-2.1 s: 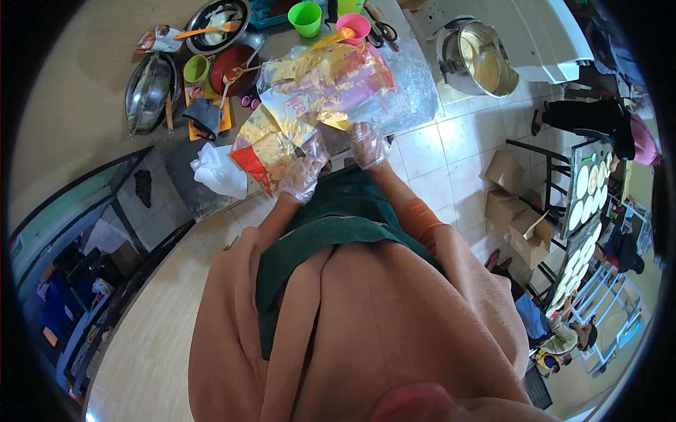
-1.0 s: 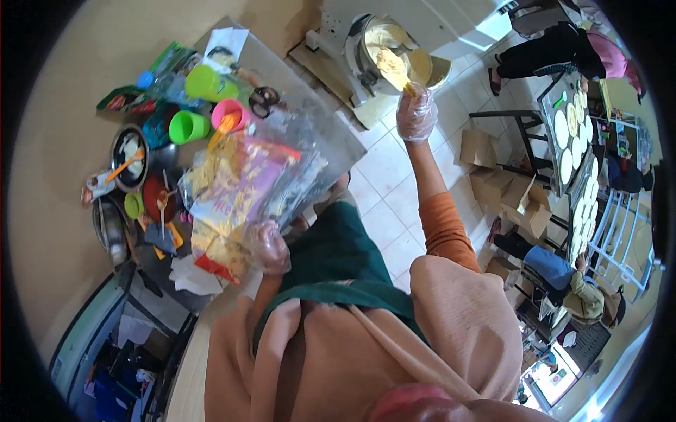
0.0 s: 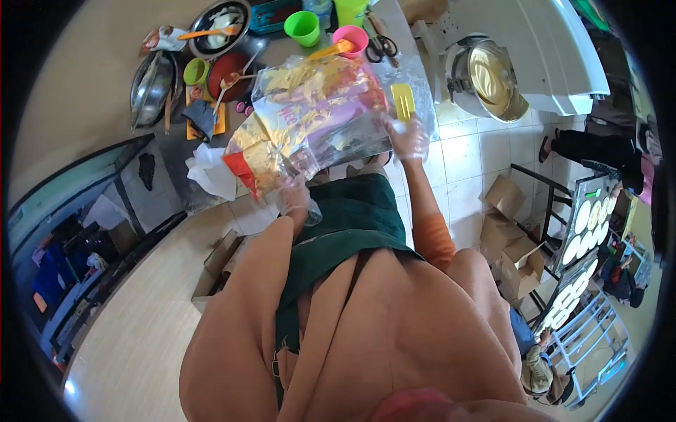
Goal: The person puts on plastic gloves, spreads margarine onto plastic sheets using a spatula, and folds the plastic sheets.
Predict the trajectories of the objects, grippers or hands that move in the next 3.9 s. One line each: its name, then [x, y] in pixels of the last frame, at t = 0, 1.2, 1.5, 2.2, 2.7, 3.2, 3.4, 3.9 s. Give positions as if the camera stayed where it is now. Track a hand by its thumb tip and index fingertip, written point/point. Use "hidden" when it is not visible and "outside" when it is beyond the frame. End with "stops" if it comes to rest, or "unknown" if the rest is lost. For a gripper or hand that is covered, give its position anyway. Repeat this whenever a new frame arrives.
yellow spatula: [404, 105] [318, 172] [319, 174] [303, 124] [335, 160] [389, 116] [400, 114] [359, 133]
large red-printed plastic margarine wrapper: [322, 109] [352, 115] [351, 116] [353, 117] [353, 121] [351, 128] [355, 131] [354, 144]
left hand: [297, 177]/[285, 176] [334, 181]/[340, 180] [333, 182]/[336, 180] [336, 186]/[341, 185] [333, 189]/[336, 190] [330, 192]/[340, 195] [339, 203]/[347, 206] [341, 216]/[346, 219]
right hand: [386, 119]/[409, 120] [337, 161]/[338, 160] [331, 162]/[329, 159] [321, 127]/[318, 119] [351, 166]/[353, 163] [401, 127]/[406, 137] [406, 128]/[411, 129] [373, 144]/[381, 150]

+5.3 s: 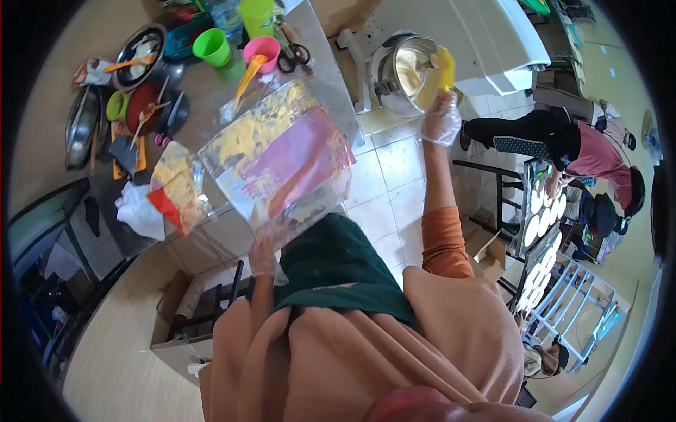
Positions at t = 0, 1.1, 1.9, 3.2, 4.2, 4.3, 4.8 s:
yellow spatula: [446, 72] [429, 99] [239, 196] [248, 155] [288, 111] [260, 126] [220, 177]
large red-printed plastic margarine wrapper: [283, 160] [267, 166] [287, 156] [290, 160] stops
left hand: [269, 235]/[270, 238] [277, 227]/[277, 226] [256, 220]/[260, 221] [246, 199]/[241, 203] [234, 196]/[243, 200] [237, 197]/[243, 204] [233, 197]/[234, 200]
right hand: [439, 90]/[439, 98] [425, 110]/[424, 117] [256, 191]/[252, 185] [266, 163]/[270, 156] [291, 116]/[300, 105] [267, 149]/[264, 135] [237, 186]/[231, 177]

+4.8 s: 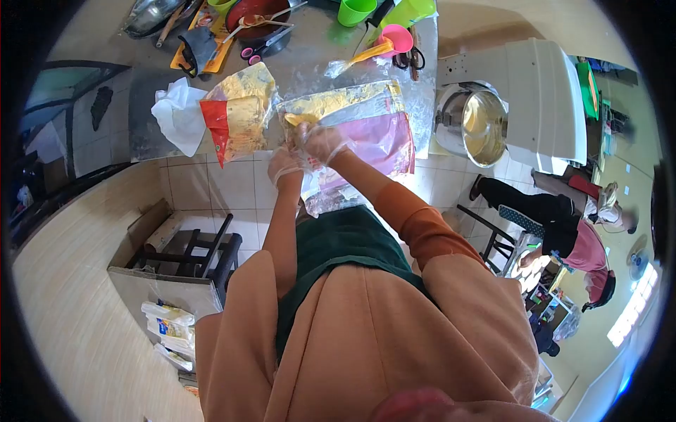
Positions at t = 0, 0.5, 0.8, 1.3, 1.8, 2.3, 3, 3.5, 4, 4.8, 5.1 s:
yellow spatula: [296, 121] [327, 100] [365, 88] [421, 85] [407, 108] [460, 129] [474, 141] [435, 124] [448, 126] [428, 95] [444, 86]
large red-printed plastic margarine wrapper: [351, 142] [348, 142] [339, 141] [341, 137] [336, 134] [336, 134] [336, 134] [341, 141] [352, 143] [351, 122] [357, 103]
left hand: [296, 146]/[291, 150] [292, 147]/[287, 150] [289, 148]/[285, 142] [301, 142]/[285, 147] [407, 151]/[394, 147] [423, 174]/[426, 164] [391, 160]/[384, 160] [293, 160]/[283, 161] [290, 184]/[295, 182] [304, 152]/[296, 157] [306, 128]/[298, 136]
right hand: [308, 138]/[307, 127] [333, 120]/[337, 112] [368, 104]/[371, 101] [421, 101]/[425, 98] [417, 116]/[401, 114] [450, 144]/[439, 145] [469, 149]/[467, 152] [422, 142]/[431, 148] [430, 146]/[423, 146] [411, 118]/[412, 129] [422, 106]/[424, 116]

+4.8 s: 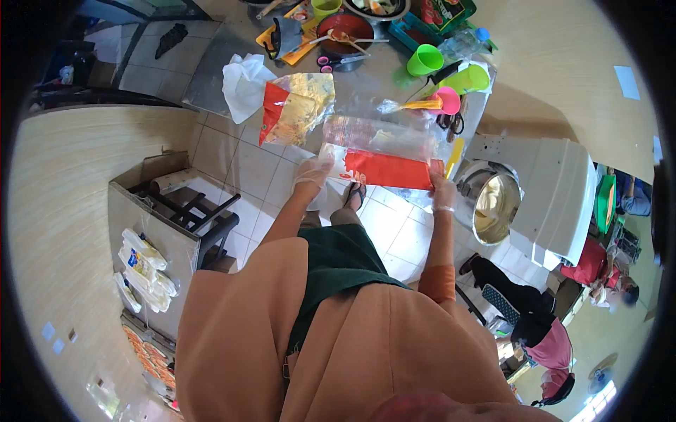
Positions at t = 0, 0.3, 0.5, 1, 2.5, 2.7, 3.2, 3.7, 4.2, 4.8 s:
yellow spatula: [454, 156] [471, 154] [455, 156] [447, 165] [323, 83] [326, 77] [404, 144] [439, 144] [367, 115] [396, 131]
large red-printed plastic margarine wrapper: [382, 156] [394, 142] [391, 140] [394, 156] [414, 178] stops
smaller red-printed plastic margarine wrapper: [296, 108] [296, 108] [296, 108] [297, 108] [272, 101] [261, 99] [334, 119] [421, 154] stops
left hand: [335, 162]/[326, 164] [346, 143]/[336, 147] [338, 136]/[326, 133] [332, 145]/[329, 139] [239, 131]/[235, 120] [236, 140]/[234, 127] [274, 150]/[274, 133] [349, 122]/[335, 102] [359, 101]/[345, 78] [308, 111]/[301, 112]
right hand: [433, 171]/[431, 181] [446, 164]/[445, 174] [443, 161]/[446, 180] [425, 176]/[434, 186] [311, 104]/[322, 108] [315, 94]/[326, 105] [405, 149]/[405, 152] [390, 166]/[405, 163] [358, 147]/[364, 148] [384, 160]/[386, 156]

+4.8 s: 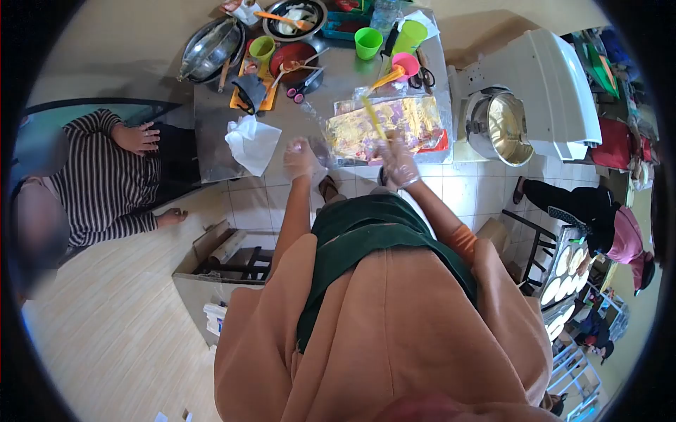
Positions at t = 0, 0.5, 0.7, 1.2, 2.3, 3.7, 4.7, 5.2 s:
yellow spatula: [374, 118] [348, 141] [346, 129] [347, 144] [329, 130] [331, 123] [380, 103] [408, 98]
left hand: [304, 139]/[299, 142] [334, 163]/[333, 164] [333, 164]/[332, 166] [336, 160]/[334, 168] [332, 151]/[327, 158] [325, 133]/[321, 135] stops
right hand: [378, 145]/[379, 141] [363, 146]/[366, 142] [365, 148]/[369, 146] [367, 143]/[368, 141] [340, 128]/[340, 114] [333, 133]/[337, 128] [382, 108]/[384, 109] [409, 103]/[412, 106]

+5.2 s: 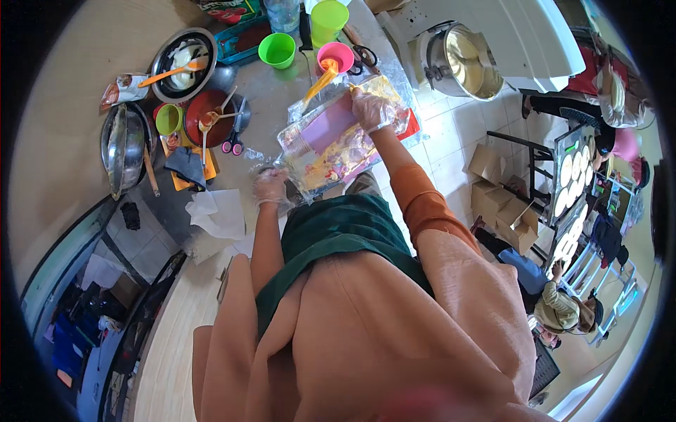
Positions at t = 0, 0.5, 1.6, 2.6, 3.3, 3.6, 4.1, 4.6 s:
yellow spatula: [354, 91] [379, 79] [341, 150] [496, 94] [473, 100] [401, 139] [300, 184] [314, 181]
left hand: [286, 170]/[281, 174] [286, 170]/[282, 175] [324, 185]/[319, 183] [377, 190]/[367, 174] [346, 173]/[332, 169] [280, 180]/[268, 180] [291, 181]/[282, 177] [303, 184]/[298, 186]
right hand: [357, 98]/[362, 97] [380, 88]/[384, 87] [337, 164]/[336, 159] [486, 101]/[474, 97] [474, 117]/[467, 112] [407, 159]/[406, 160] [317, 199]/[321, 193] [334, 195]/[335, 189]

